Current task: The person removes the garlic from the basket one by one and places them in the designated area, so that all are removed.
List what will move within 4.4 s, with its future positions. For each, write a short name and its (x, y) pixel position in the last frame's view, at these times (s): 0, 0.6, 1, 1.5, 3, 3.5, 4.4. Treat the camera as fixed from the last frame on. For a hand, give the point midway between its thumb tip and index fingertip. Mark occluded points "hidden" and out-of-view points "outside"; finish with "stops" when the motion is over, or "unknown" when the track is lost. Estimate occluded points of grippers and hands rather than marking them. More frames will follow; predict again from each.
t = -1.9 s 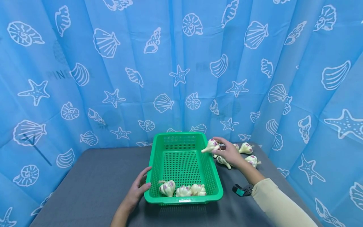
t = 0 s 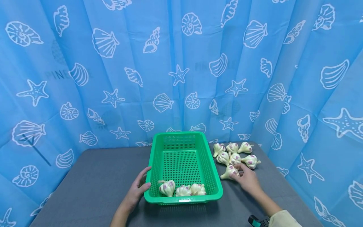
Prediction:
right hand: (236, 171) (236, 172) (235, 171) (234, 169) (231, 147) (219, 142) (205, 143)

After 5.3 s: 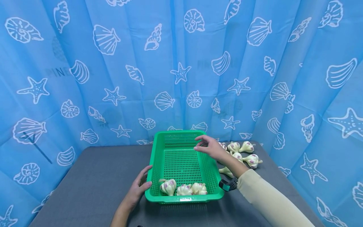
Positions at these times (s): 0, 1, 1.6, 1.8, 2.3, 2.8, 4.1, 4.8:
white garlic bulb with purple streaks: (184, 190) (184, 190) (184, 190) (184, 190) (184, 190) (182, 190) (183, 189) (183, 181)
right hand: (198, 144) (188, 154) (185, 165) (185, 169) (185, 178) (185, 184) (183, 190) (183, 181)

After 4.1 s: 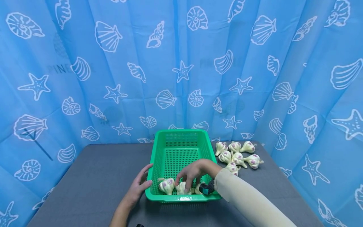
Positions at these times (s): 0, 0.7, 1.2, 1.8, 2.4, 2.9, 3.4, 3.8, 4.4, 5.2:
white garlic bulb with purple streaks: (183, 189) (183, 180) (186, 168) (197, 158) (204, 153) (209, 150) (218, 149) (223, 153) (233, 157) (246, 164)
right hand: (184, 190) (184, 180) (187, 167) (197, 157) (204, 152) (210, 149) (219, 147) (224, 150) (235, 154) (248, 161)

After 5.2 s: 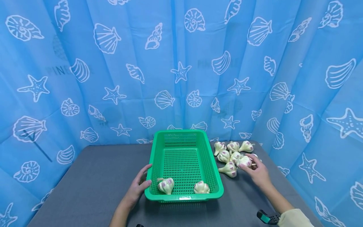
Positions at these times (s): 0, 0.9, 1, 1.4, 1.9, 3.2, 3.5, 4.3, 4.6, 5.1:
white garlic bulb with purple streaks: (244, 163) (245, 171) (245, 171) (244, 170) stops
right hand: (246, 160) (248, 169) (248, 169) (249, 168) (250, 168) (252, 162) (248, 158) (225, 147) (217, 145) (201, 147)

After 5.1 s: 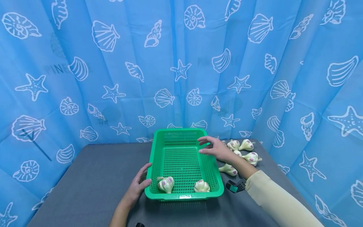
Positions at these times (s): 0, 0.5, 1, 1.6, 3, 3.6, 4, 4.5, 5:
cream-white lobed garlic bulb: (201, 186) (201, 186) (201, 186) (201, 186) (193, 187) (186, 187) (185, 179) (186, 170) (187, 167)
right hand: (202, 146) (194, 162) (191, 173) (193, 181) (189, 184) (185, 188) (184, 178) (187, 170) (189, 166)

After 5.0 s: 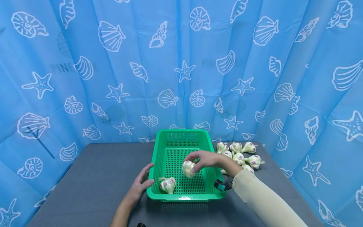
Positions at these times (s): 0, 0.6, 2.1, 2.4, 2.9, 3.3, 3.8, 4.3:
cream-white lobed garlic bulb: (189, 168) (194, 159) (231, 148) (237, 150) (247, 156) (254, 161) (261, 167) (263, 171)
right hand: (191, 168) (198, 158) (237, 148) (244, 150) (255, 155) (261, 161) (268, 167) (271, 171)

